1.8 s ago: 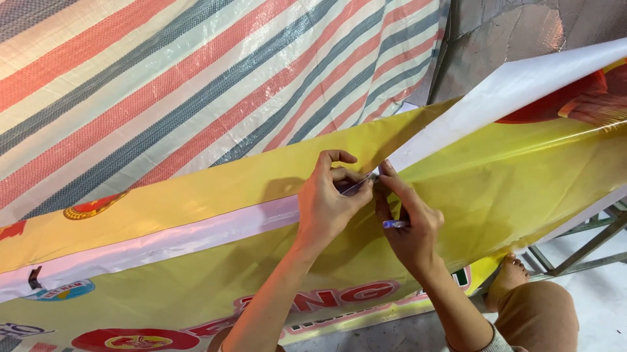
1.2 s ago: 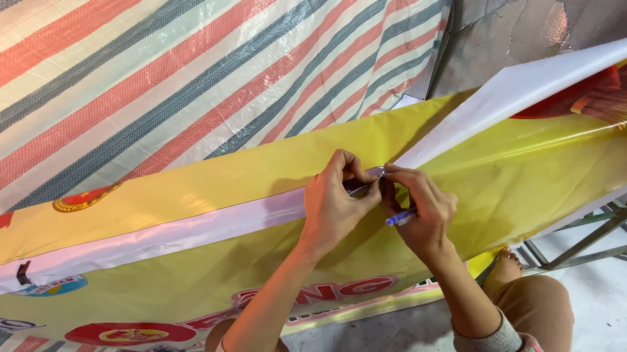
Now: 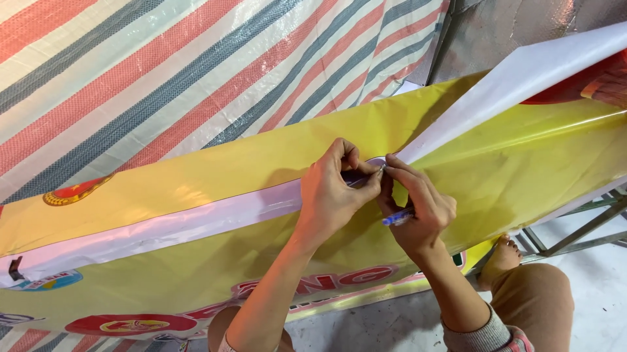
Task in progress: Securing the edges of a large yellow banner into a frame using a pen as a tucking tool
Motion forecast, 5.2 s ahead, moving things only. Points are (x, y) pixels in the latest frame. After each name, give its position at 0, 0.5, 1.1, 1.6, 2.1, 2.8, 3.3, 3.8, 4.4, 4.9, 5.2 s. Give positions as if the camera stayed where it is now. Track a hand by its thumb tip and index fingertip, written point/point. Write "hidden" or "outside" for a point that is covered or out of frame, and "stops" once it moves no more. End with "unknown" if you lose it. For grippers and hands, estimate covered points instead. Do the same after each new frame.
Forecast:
blue ballpoint pen: (398, 217) (416, 209) (460, 208) (418, 226) (403, 220) (433, 202) (419, 214) (407, 211) (416, 217) (380, 205) (395, 206)
large yellow printed banner: (353, 215) (352, 214) (359, 218) (360, 219) (361, 217) (363, 217) (364, 216) (366, 217) (363, 218) stops
left hand: (378, 181)/(356, 170) (377, 181)/(356, 170) (379, 182)/(363, 156) (379, 184)/(368, 160) (380, 177)/(365, 157) (381, 180)/(363, 160) (382, 183)/(364, 160) (384, 184)/(364, 164) (381, 181)/(357, 163) (377, 178)/(352, 162) (379, 191)/(359, 160)
right hand: (384, 171)/(382, 171) (387, 174)/(387, 173) (427, 174)/(414, 178) (398, 189)/(401, 184) (394, 177)/(395, 174) (395, 182)/(398, 181) (389, 183)/(394, 183) (391, 181)/(396, 180) (396, 190)/(400, 190) (393, 178)/(393, 166) (400, 193)/(388, 163)

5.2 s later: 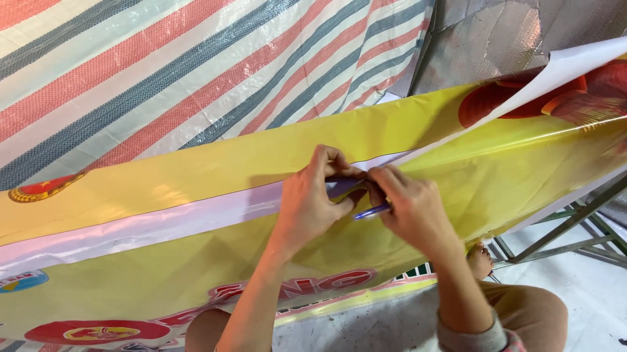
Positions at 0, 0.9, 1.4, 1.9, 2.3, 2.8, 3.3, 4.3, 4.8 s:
blue ballpoint pen: (373, 211) (462, 168) (420, 174) (414, 159) (421, 169) (425, 171) (419, 178) (417, 180) (412, 181)
large yellow printed banner: (339, 221) (343, 220) (384, 239) (379, 237) (370, 233) (363, 235) (363, 237) (366, 238) (360, 240)
left hand: (359, 196)/(341, 166) (360, 181)/(352, 158) (382, 193)/(401, 181) (376, 186)/(392, 188) (363, 187)/(361, 173) (363, 190)/(384, 166) (360, 192)/(356, 165) (359, 189)/(378, 160) (352, 191)/(325, 165)
right hand: (379, 199)/(367, 170) (439, 152)/(414, 128) (402, 181)/(400, 174) (386, 178)/(381, 162) (371, 189)/(382, 164) (378, 190)/(388, 173) (374, 194)/(387, 175) (374, 191)/(389, 177) (373, 196)/(381, 181)

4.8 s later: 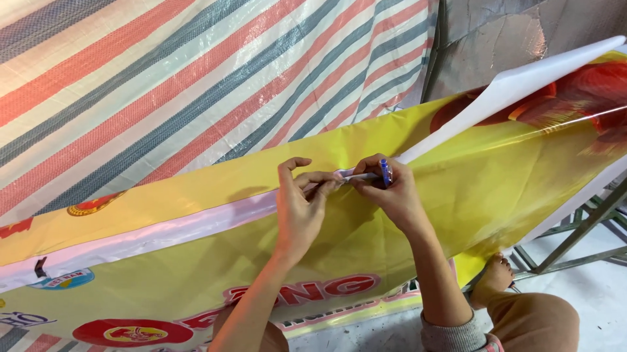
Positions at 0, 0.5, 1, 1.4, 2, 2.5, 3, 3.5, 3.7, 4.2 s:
blue ballpoint pen: (385, 172) (391, 171) (394, 168) (391, 185) (368, 219) (386, 211) (394, 196) (380, 205) stops
large yellow printed banner: (343, 221) (338, 220) (340, 217) (337, 217) (328, 213) (340, 212) (332, 203) (327, 196) stops
left hand: (333, 181)/(310, 161) (329, 210)/(329, 202) (346, 184)/(342, 180) (348, 185)/(346, 197) (341, 183)/(340, 177) (346, 195)/(348, 186) (338, 196)/(332, 184) (328, 193)/(330, 180) (331, 189)/(329, 176) (334, 192)/(329, 180)
right hand: (354, 186)/(359, 173) (353, 180)/(354, 175) (358, 186)/(358, 183) (357, 191)/(358, 188) (361, 180)/(359, 188) (374, 192)/(363, 182) (361, 194)/(355, 190) (357, 196)/(349, 189) (354, 191)/(345, 184) (353, 193)/(345, 186)

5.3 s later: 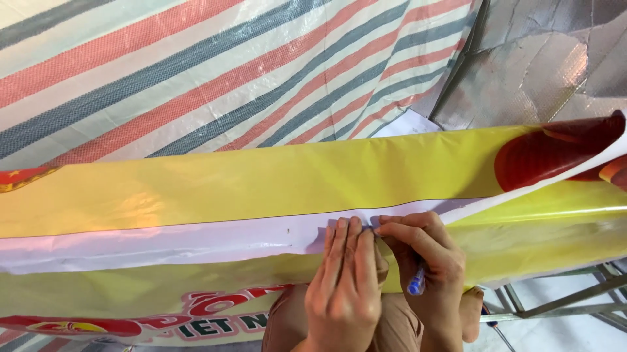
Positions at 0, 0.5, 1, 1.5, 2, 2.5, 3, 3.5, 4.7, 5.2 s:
blue ballpoint pen: (417, 282) (406, 267) (406, 273) (402, 269) (410, 260) (421, 247) (428, 249) (427, 246) (404, 292) (482, 235)
large yellow printed banner: (348, 244) (344, 243) (341, 242) (340, 242) (343, 256) (351, 261) (350, 260) (350, 259) (355, 245) (367, 254)
left hand: (368, 242)/(362, 230) (364, 236)/(360, 226) (356, 228)/(356, 224) (359, 225)/(355, 223) (368, 234)/(360, 231) (378, 243)/(370, 230) (370, 219)/(373, 219) (370, 229)/(372, 225) (325, 274)/(345, 260) (382, 200)/(373, 213)
right hand: (386, 239)/(378, 231) (382, 234)/(372, 223) (379, 235)/(370, 222) (377, 232)/(369, 220) (387, 249)/(374, 222) (385, 234)/(383, 218) (397, 218)/(383, 222) (394, 219)/(380, 222) (406, 263)/(387, 242) (465, 212)/(435, 238)

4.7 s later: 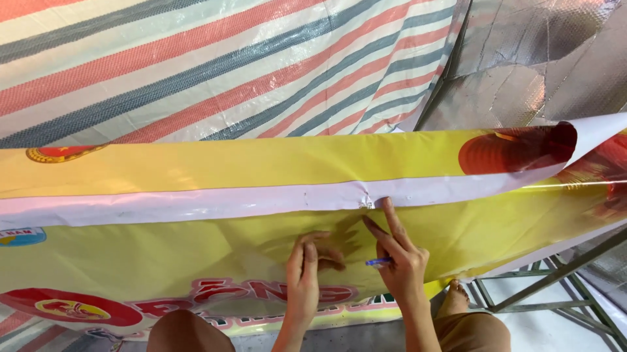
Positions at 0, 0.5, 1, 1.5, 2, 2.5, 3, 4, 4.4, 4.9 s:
blue ballpoint pen: (380, 262) (441, 215) (439, 222) (420, 216) (419, 218) (416, 218) (423, 212) (418, 227) (427, 239) (418, 243)
large yellow printed banner: (341, 225) (350, 231) (351, 226) (337, 216) (338, 217) (335, 220) (343, 213) (363, 228) (376, 233) (372, 232)
left hand: (315, 247)/(332, 238) (364, 182)/(356, 201) (369, 216)/(373, 210) (357, 208)/(362, 211) (356, 207)/(361, 207) (354, 209)/(360, 210) (306, 245)/(309, 241) (402, 205)/(378, 155) (412, 202)/(391, 160) (405, 201)/(384, 159)
right hand: (382, 240)/(367, 221) (428, 196)/(406, 219) (412, 205)/(400, 230) (398, 202)/(390, 216) (396, 205)/(389, 218) (396, 206)/(385, 218) (396, 193)/(389, 205) (390, 208)/(396, 219) (403, 215)/(409, 225) (398, 214)/(402, 229)

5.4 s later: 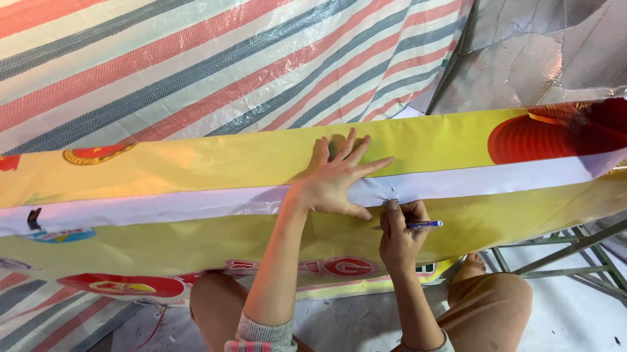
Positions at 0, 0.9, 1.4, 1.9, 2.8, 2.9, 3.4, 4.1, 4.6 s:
blue ballpoint pen: (414, 225) (429, 228) (480, 244) (465, 224) (533, 213) (534, 204) hidden hidden (591, 278)
large yellow printed banner: (368, 209) (353, 207) (349, 205) (348, 205) (351, 212) (353, 208) (379, 232) (391, 238) (380, 238)
left hand: (373, 218)/(388, 160) (344, 207)/(363, 155) (336, 203)/(356, 155) (339, 205)/(357, 157) (353, 193)/(359, 167) (358, 195)/(364, 167) (388, 231)/(396, 222) (387, 242)/(398, 234) (392, 216)/(405, 217)
right hand: (392, 205)/(396, 214) (410, 206)/(404, 211) (454, 223)/(449, 232) (445, 201)/(435, 214) (550, 200)/(555, 164) (550, 187)/(540, 160) (574, 216)/(594, 211) (605, 266)/outside (598, 253)/(610, 245)

